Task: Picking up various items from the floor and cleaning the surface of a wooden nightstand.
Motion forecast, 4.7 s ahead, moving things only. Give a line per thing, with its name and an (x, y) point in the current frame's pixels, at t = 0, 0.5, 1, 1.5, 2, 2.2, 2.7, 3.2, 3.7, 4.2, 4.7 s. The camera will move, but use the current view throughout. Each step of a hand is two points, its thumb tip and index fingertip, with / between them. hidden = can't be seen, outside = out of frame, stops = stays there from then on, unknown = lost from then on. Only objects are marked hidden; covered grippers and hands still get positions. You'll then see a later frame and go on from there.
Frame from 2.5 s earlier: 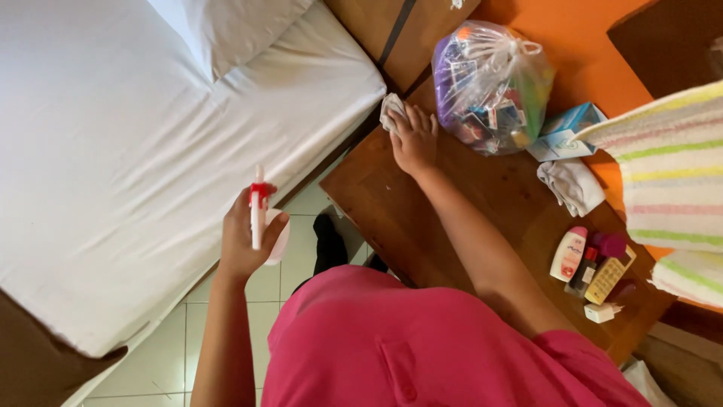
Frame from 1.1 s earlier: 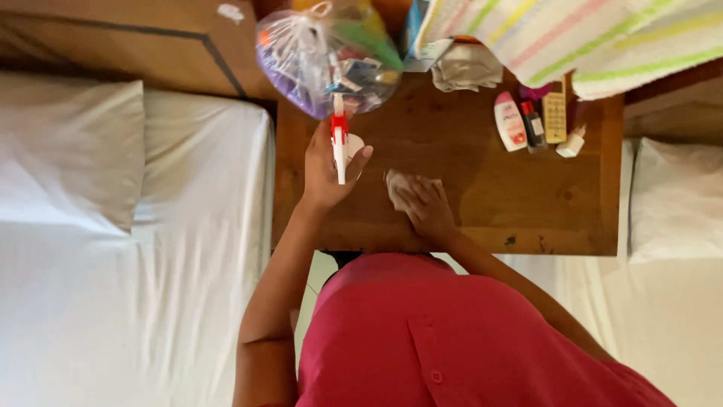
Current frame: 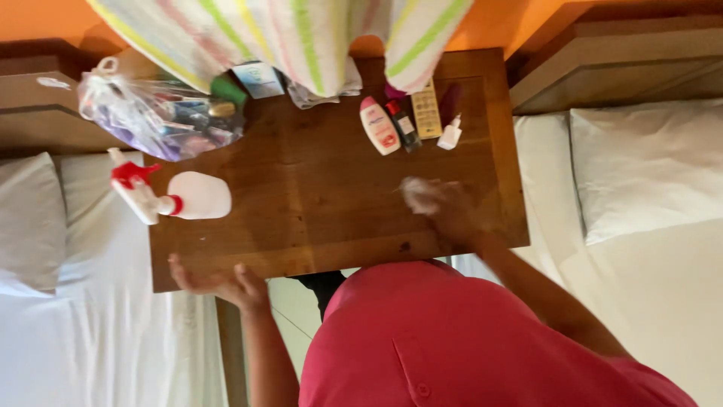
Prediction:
crumpled white wiping cloth: (418, 196) (553, 127) (579, 126) (585, 127) (587, 126) (587, 129) (577, 135) stops
pink and white lotion bottle: (380, 125) (380, 125) (462, 111) (393, 85) (392, 84) (393, 84) (450, 26) stops
dark bottle with red cap: (404, 127) (404, 127) (404, 127) (404, 127) (404, 127) (404, 127) (404, 127) (486, 100) (450, 89) (430, 68) (446, 44)
left hand: (240, 255)/(173, 258) (440, 128)/(420, 114) (457, 115)/(432, 95) (385, 96)/(381, 83) (371, 96)/(374, 80) (369, 97)/(374, 79) (441, 92)/(436, 83) (503, 109)/(476, 101) (450, 113)/(432, 107) (415, 94)/(396, 81) (417, 97)/(390, 89)
right hand: (425, 213)/(411, 197) (546, 149)/(555, 122) (570, 149)/(579, 123) (577, 148)/(586, 123) (579, 148)/(589, 123) (579, 149)/(589, 125) (570, 154)/(579, 131) (568, 153)/(578, 130) stops

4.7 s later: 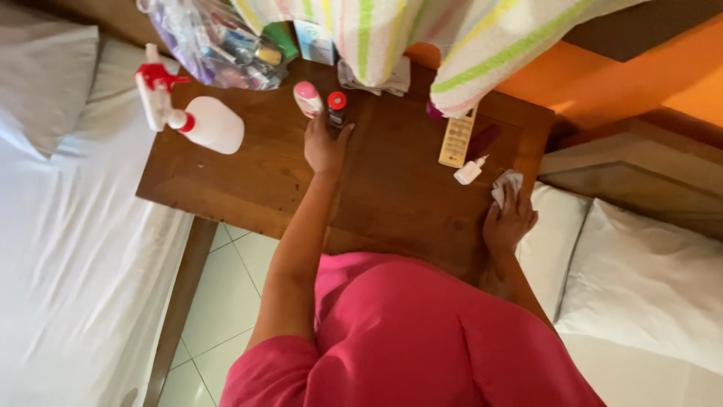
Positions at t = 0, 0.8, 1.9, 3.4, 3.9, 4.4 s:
crumpled white wiping cloth: (507, 187) (506, 185) (494, 176) (497, 166) stops
beige remote control: (456, 138) (456, 138) (456, 138) (370, 74) (319, 78) (319, 78)
left hand: (351, 126)/(326, 114) (435, 126)/(431, 99) (358, 168)/(332, 149) (376, 66)/(377, 40) (475, 153)/(464, 109) (463, 155)/(461, 135)
right hand: (494, 205)/(509, 184) (494, 204)/(506, 182) (484, 194)/(497, 173) (487, 185)/(499, 162) stops

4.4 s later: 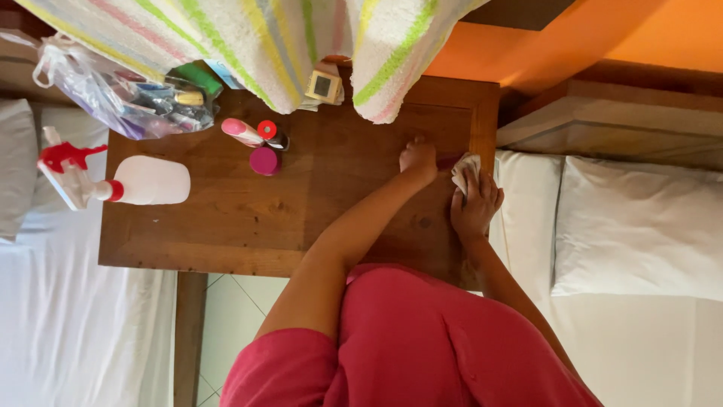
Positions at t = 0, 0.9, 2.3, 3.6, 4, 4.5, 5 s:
crumpled white wiping cloth: (465, 171) (413, 132) (395, 112) (406, 158) stops
white charger plug: (414, 180) (414, 180) (414, 180) (414, 180) (414, 180) (414, 180) (343, 158)
dark red comb: (447, 159) (267, 202) (201, 204) hidden hidden hidden hidden
left hand: (430, 165)/(425, 145) (282, 206)/(277, 204) (238, 222)/(241, 222) (374, 129)/(363, 102) (381, 116)/(367, 88) (336, 192)/(325, 169) (344, 179)/(342, 156)
right hand: (458, 191)/(468, 168) (421, 152)/(410, 140) (395, 136)/(386, 117) (413, 177)/(408, 154) stops

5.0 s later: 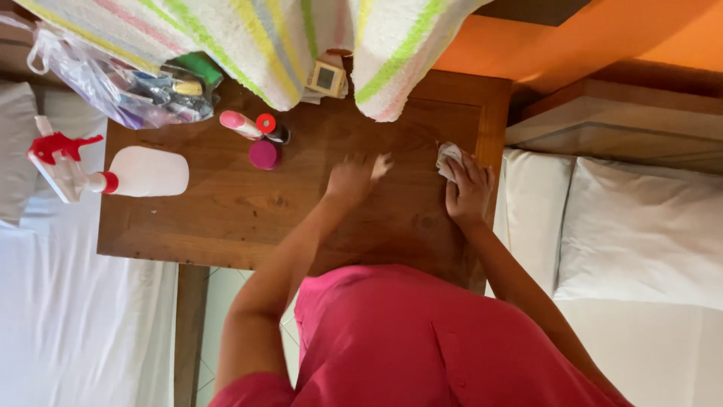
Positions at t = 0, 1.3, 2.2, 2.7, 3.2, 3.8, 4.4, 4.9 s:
white spray bottle with red trigger: (129, 175) (129, 175) (129, 175) (129, 175) (129, 175) (241, 274) (338, 246) (268, 267)
crumpled white wiping cloth: (448, 161) (375, 210) (309, 246) (336, 206) (386, 185) (402, 219) (433, 235) (367, 150)
white charger plug: (381, 166) hidden (337, 68) hidden hidden hidden hidden hidden
left hand: (373, 181)/(373, 156) (287, 225)/(274, 211) (212, 273)/(202, 263) (201, 279)/(197, 268) (136, 223)/(64, 203) (268, 260)/(262, 245) (373, 221)/(360, 215) (273, 255)/(258, 222)
right hand: (452, 182)/(450, 160) (395, 220)/(384, 203) (322, 252)/(316, 234) (343, 227)/(347, 206) (378, 206)/(387, 184) (397, 238)/(401, 217) (429, 255)/(433, 235) (374, 171)/(363, 162)

